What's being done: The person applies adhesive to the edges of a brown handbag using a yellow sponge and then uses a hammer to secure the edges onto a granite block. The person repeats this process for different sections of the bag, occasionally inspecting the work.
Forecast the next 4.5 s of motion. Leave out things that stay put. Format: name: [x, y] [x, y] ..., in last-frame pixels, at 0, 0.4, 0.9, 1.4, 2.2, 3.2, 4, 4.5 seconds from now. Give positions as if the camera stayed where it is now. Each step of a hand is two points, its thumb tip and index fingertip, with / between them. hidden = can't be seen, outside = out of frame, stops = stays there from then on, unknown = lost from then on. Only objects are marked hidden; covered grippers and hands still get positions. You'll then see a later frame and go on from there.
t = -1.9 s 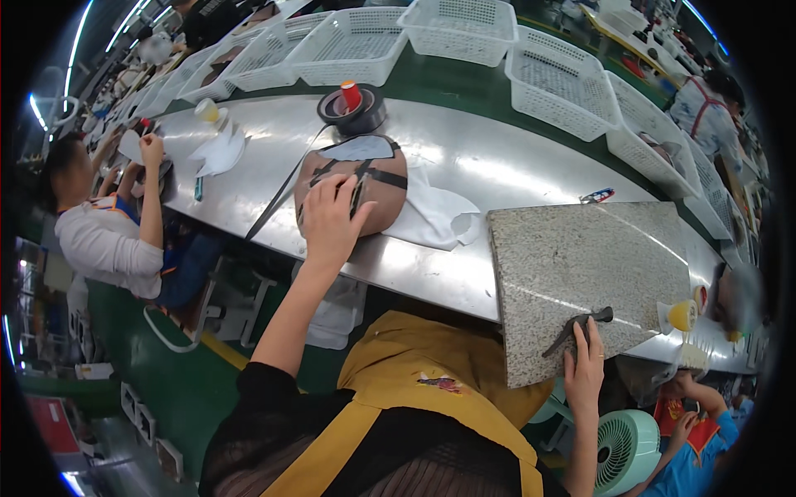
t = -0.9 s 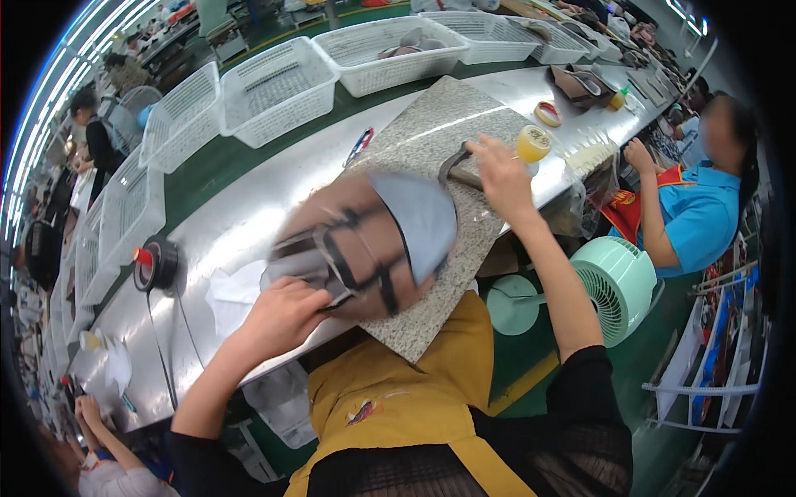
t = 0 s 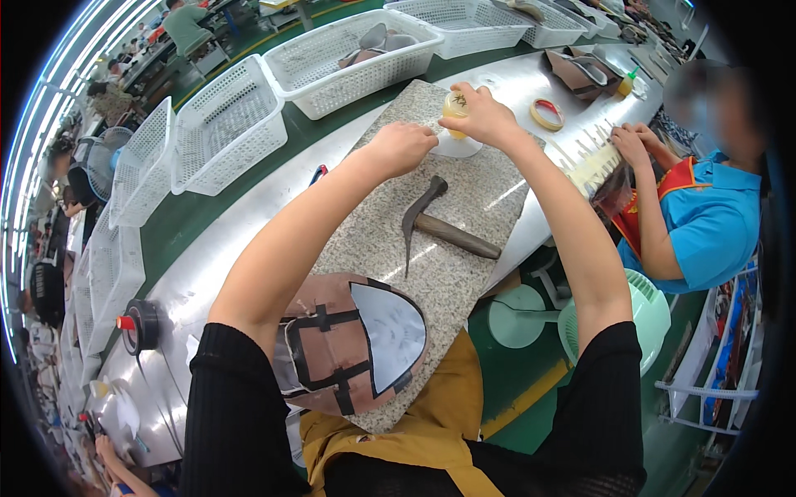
yellow glue bottle: [456, 114] [529, 95] [454, 287] [350, 296] [363, 375] [386, 378] [330, 345] [347, 340]
left hand: [414, 147]/[431, 145] [417, 160]/[434, 156] [345, 340]/[348, 309] [354, 344]/[355, 313] stops
right hand: [442, 124]/[456, 87] [528, 76]/[539, 78] [471, 280]/[479, 218] [358, 295]/[359, 243] [386, 368]/[379, 319] [414, 353]/[416, 300] [374, 316]/[376, 256] [392, 302]/[395, 245]

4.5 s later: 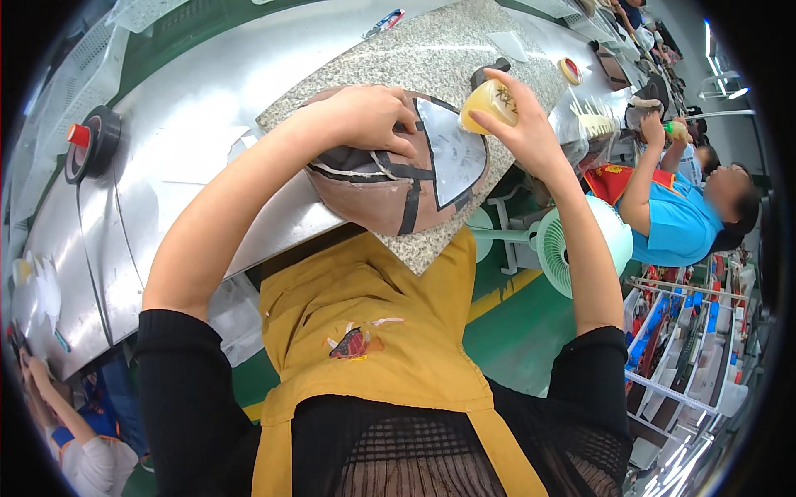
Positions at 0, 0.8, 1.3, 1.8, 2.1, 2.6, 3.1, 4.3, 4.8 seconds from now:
brown leather piece with black tape strips: [398, 168] [386, 169] [390, 166] [388, 162] [397, 156] [360, 143] [367, 166] [406, 224] [422, 246]
hammer with curved metal head: [493, 70] [493, 70] [493, 70] [493, 70] [502, 93] [512, 104] stops
yellow glue bottle: [489, 108] [465, 191] [552, 36] [529, 32] [539, 42] [539, 42] [539, 42] [539, 42] hidden
left hand: [409, 153]/[406, 129] [404, 156]/[402, 131] [401, 163]/[398, 137] [407, 148]/[410, 122] [326, 184]/[340, 145] [273, 134]/[293, 132] [307, 198]/[317, 168] [319, 150]/[369, 160] [363, 167]/[392, 181]
right hand: [477, 119]/[489, 78] [456, 207]/[459, 150] [532, 36]/[554, 22] [519, 35]/[541, 17] [508, 121]/[513, 103] [504, 177]/[503, 155] [379, 220]/[432, 143] [526, 210]/[524, 206] [518, 285]/[524, 269]

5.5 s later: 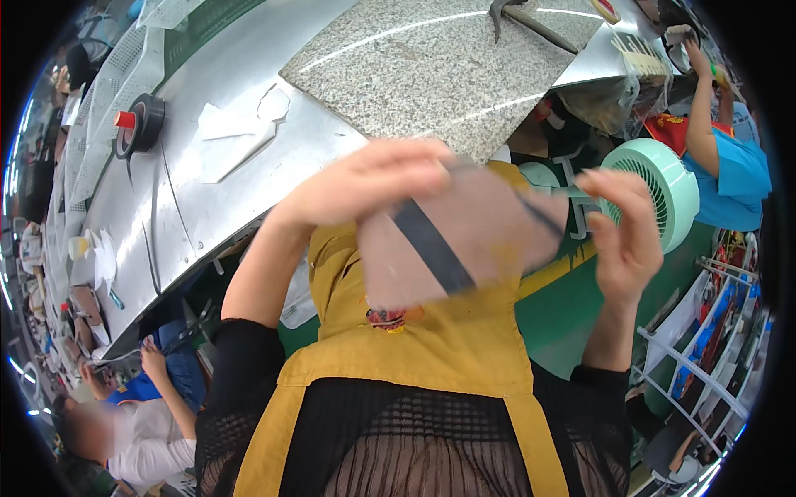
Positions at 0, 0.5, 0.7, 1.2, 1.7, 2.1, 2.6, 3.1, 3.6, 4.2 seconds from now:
brown leather piece with black tape strips: [454, 234] [443, 257] [463, 251] [467, 255] [458, 244] [464, 247] [478, 209] [473, 209] [480, 201] [476, 208]
hammer with curved metal head: [527, 22] [527, 22] [527, 22] [527, 22] [527, 22] [527, 22] [527, 22] [527, 22] [527, 22] [535, 69]
left hand: [426, 170]/[447, 165] [417, 214]/[426, 209] [422, 221]/[430, 208] [428, 231]/[442, 204] [440, 220]/[443, 213] [434, 228]/[436, 218] [458, 181]/[462, 168] [460, 175]/[464, 169] [454, 181]/[463, 171] [453, 187]/[473, 174]
right hand: [566, 214]/[563, 180] [490, 239]/[491, 230] [503, 229]/[506, 220] [475, 230]/[481, 217] [494, 219]/[486, 205] [485, 222]/[492, 215] [486, 176]/[493, 172] [488, 172]/[489, 164] [513, 87]/[516, 71] [529, 84]/[524, 93]

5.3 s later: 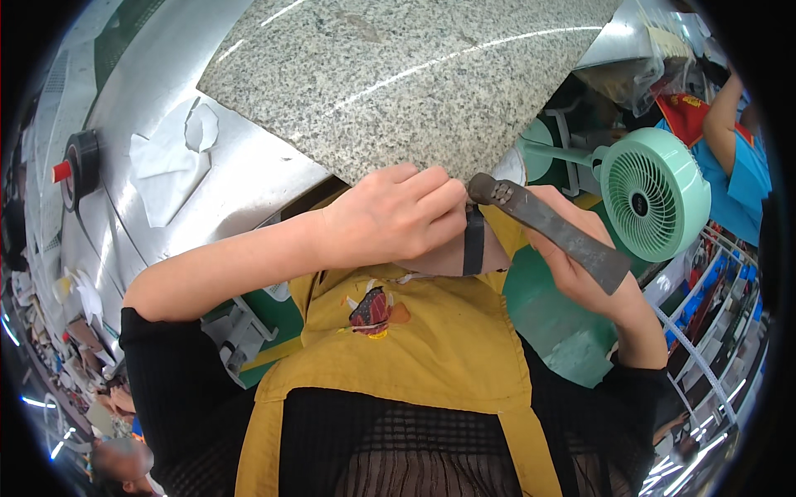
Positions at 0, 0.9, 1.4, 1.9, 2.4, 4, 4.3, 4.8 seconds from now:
brown leather piece with black tape strips: [460, 248] [458, 248] [450, 248] [446, 245] [436, 245] [431, 249] stops
hammer with curved metal head: [547, 226] [536, 241] [532, 247] [530, 241] [502, 258] [488, 252] [475, 254] [479, 248]
left hand: [432, 212]/[454, 202] [424, 208]/[447, 199] [411, 215]/[442, 200] [404, 211]/[431, 200] [404, 210]/[428, 200] [387, 215]/[399, 208] [386, 209]/[398, 203] [376, 214]/[389, 207]
right hand: [532, 236]/[516, 199] [522, 248]/[512, 205] [517, 252]/[504, 212] [517, 255]/[503, 210] [501, 252]/[488, 215] [478, 258]/[458, 213] [476, 258]/[460, 214] [473, 263]/[446, 215]

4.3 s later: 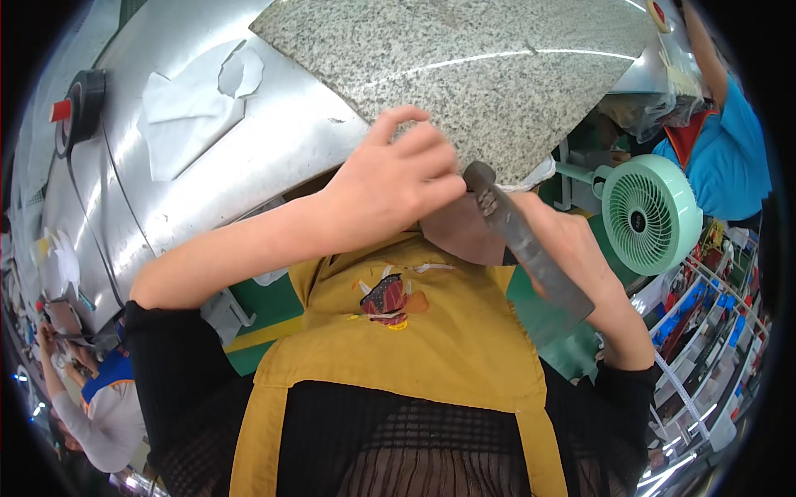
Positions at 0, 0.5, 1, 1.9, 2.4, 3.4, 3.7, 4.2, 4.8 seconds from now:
brown leather piece with black tape strips: [468, 231] [469, 236] [473, 228] [471, 229] [477, 231] [467, 230] [494, 239] [490, 230] [480, 236]
hammer with curved metal head: [525, 241] [531, 234] [551, 214] [540, 241] [556, 231] [533, 231] [594, 217] [579, 244] [558, 238]
left hand: [430, 189]/[446, 185] [419, 193]/[437, 187] [422, 189]/[433, 185] [446, 187]/[455, 179] [430, 195]/[449, 191] [428, 193]/[438, 185] [472, 208]/[476, 200] [453, 214]/[475, 199] [443, 203]/[461, 198]
right hand: [517, 247]/[510, 202] [514, 251]/[498, 201] [512, 228]/[502, 192] [526, 235]/[519, 212] [530, 245]/[523, 213] [507, 244]/[499, 207] [573, 228]/[553, 213] [543, 252]/[537, 215] [535, 248]/[528, 214]

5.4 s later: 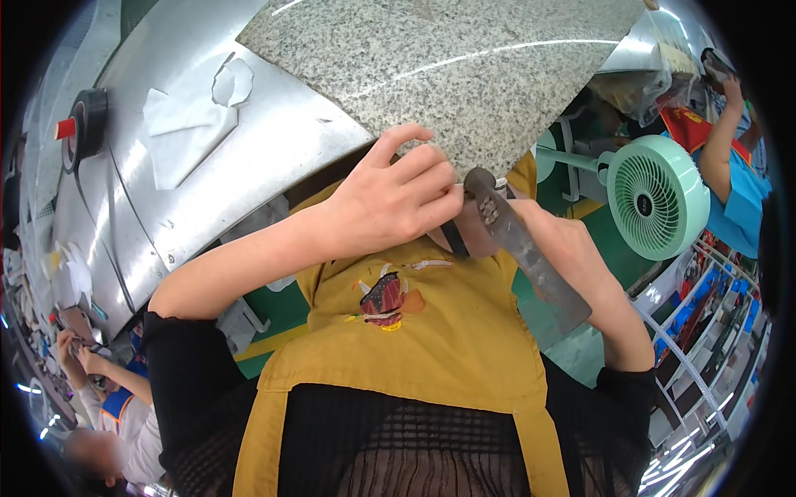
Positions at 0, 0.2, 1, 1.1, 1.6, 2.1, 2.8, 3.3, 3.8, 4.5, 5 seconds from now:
hammer with curved metal head: [522, 246] [566, 231] [577, 209] [590, 204] [575, 212] [536, 245] [524, 251] [532, 237] [559, 227] [543, 235] [552, 226]
left hand: [430, 199]/[450, 192] [430, 198]/[448, 191] [443, 200]/[448, 187] [460, 206]/[462, 191] [442, 204]/[464, 186] [440, 197]/[461, 185] [434, 197]/[452, 188] [432, 195]/[442, 187] [460, 187]/[466, 177] [444, 191]/[463, 178] [432, 197]/[458, 186]
right hand: [517, 244]/[507, 200] [522, 246]/[509, 201] [543, 224]/[533, 202] [560, 220]/[548, 200] [549, 228]/[538, 185] [526, 240]/[517, 196] [513, 250]/[504, 203] [517, 247]/[504, 210] [547, 223]/[540, 205] [527, 246]/[519, 197] [540, 228]/[527, 203]

